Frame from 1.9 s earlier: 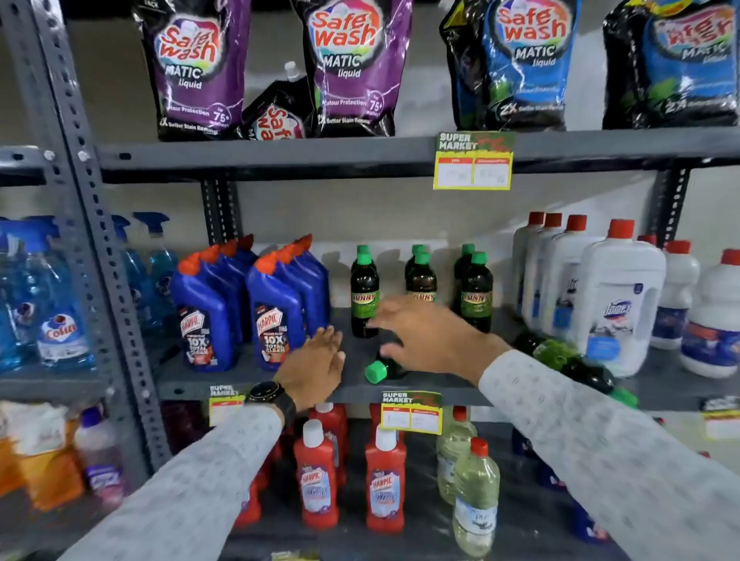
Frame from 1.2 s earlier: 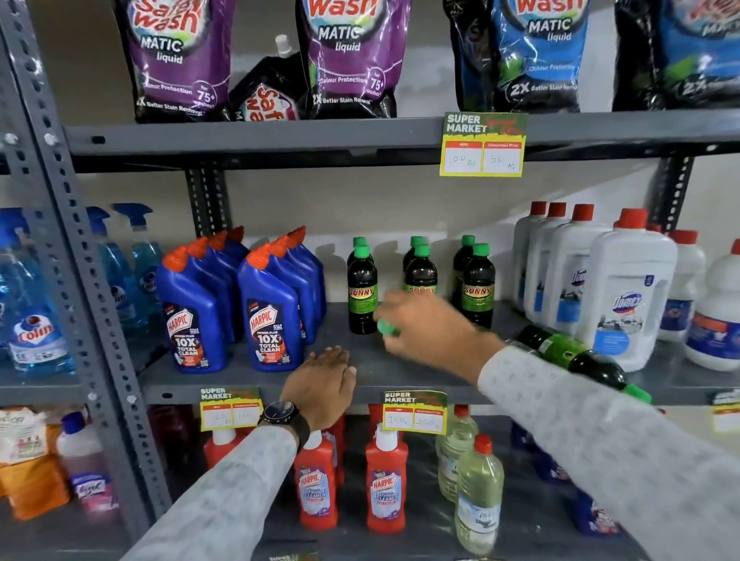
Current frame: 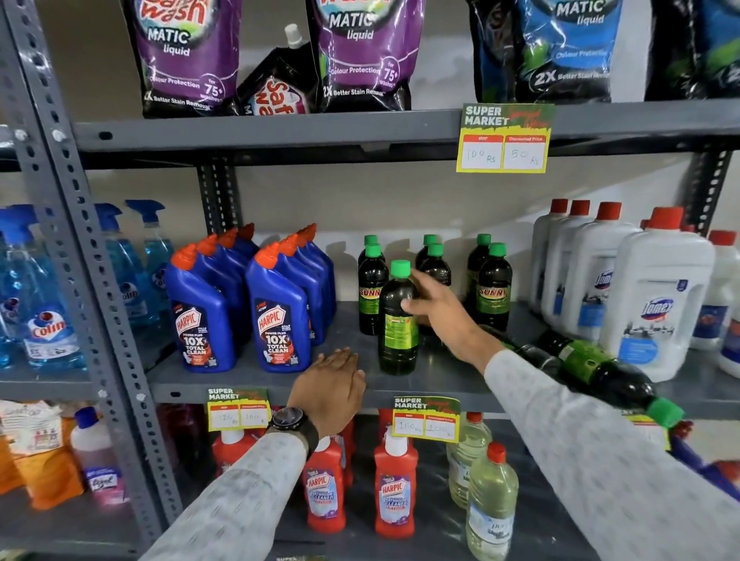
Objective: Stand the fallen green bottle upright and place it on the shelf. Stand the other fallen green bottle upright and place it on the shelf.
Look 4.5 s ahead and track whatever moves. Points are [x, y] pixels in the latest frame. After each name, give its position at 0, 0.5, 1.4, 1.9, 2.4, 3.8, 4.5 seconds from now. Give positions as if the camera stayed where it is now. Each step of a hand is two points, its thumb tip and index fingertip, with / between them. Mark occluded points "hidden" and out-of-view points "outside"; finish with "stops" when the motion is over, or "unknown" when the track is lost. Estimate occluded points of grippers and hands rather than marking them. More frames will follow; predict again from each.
dark Sunny bottle with green cap: [523, 354] [523, 354] [523, 354] [494, 353] [515, 354] [487, 325] [482, 327]
right hand: [403, 308]/[403, 274] [395, 294]/[401, 275] [389, 303]/[401, 284] [482, 358]/[497, 331] [472, 353]/[501, 336] [453, 304]/[461, 279] [447, 306]/[467, 285]

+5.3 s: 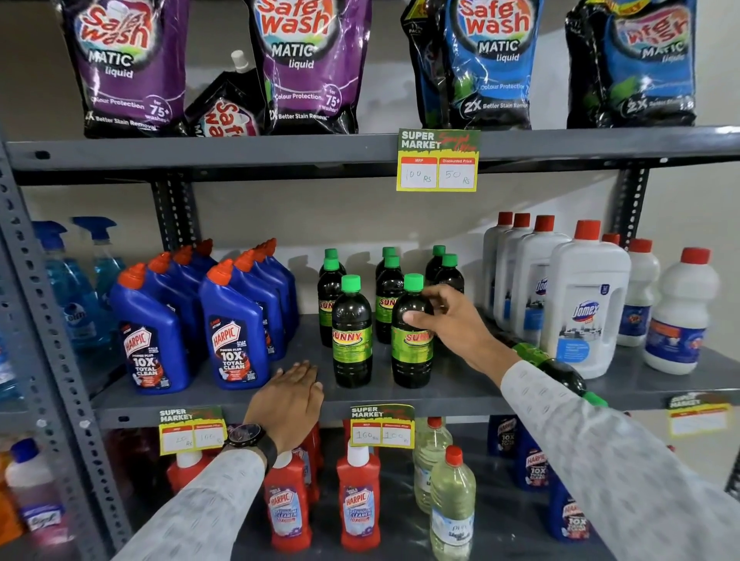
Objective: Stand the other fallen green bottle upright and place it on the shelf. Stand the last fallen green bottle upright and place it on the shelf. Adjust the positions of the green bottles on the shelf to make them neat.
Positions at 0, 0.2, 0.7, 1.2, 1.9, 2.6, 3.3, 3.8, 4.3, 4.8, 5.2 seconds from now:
dark Sunny bottle with green cap: [547, 365] [547, 365] [523, 365] [532, 350] [476, 333] [464, 333] [466, 333] stops
left hand: [317, 382]/[314, 362] [317, 382]/[313, 362] [316, 381]/[313, 363] [314, 365]/[310, 348] [318, 382]/[314, 362] [317, 382]/[314, 363] [317, 382]/[314, 362] [318, 382]/[314, 362] [317, 381]/[313, 361] [358, 371]/[331, 331] [351, 375]/[334, 334]
right hand: [405, 319]/[416, 298] [399, 320]/[423, 297] [502, 354]/[513, 331] [538, 373]/[563, 351] [469, 307]/[480, 285] [456, 294]/[459, 277] [466, 306]/[460, 286] [468, 306]/[469, 285] [462, 305]/[487, 284] [403, 370]/[440, 336] [404, 371]/[428, 339]

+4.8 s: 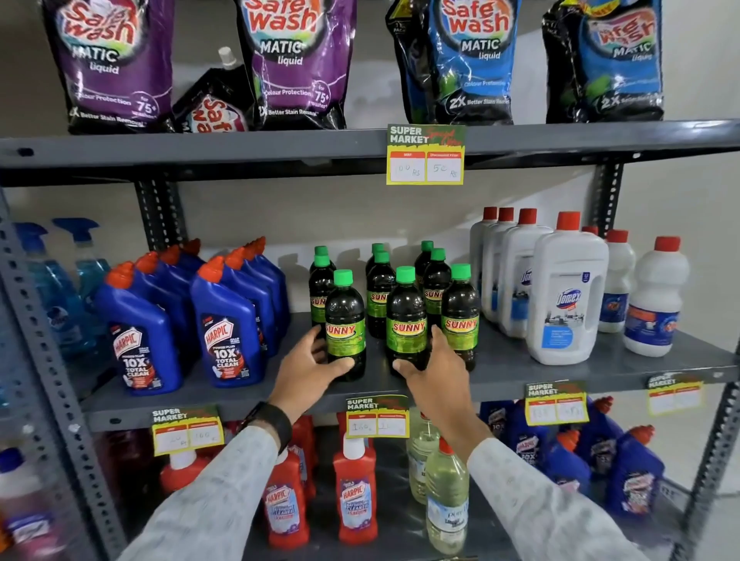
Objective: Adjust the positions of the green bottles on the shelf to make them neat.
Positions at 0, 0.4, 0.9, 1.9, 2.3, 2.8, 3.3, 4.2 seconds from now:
dark Sunny bottle with green cap: [345, 329] [334, 328] [316, 330] stops
dark Sunny bottle with green cap: [406, 326] [399, 325] [386, 327] stops
left hand: [352, 363]/[324, 325] [346, 367]/[327, 328] [329, 367]/[306, 328] [311, 389]/[296, 366] [313, 391]/[296, 373] [314, 391]/[297, 373] [315, 390]/[297, 375] [315, 384]/[298, 371]
right hand: [396, 361]/[431, 327] [397, 363]/[419, 331] [388, 365]/[405, 330] [415, 363]/[428, 330] [440, 356]/[483, 321] [447, 358]/[482, 329] [446, 366]/[491, 319] [449, 359]/[478, 321]

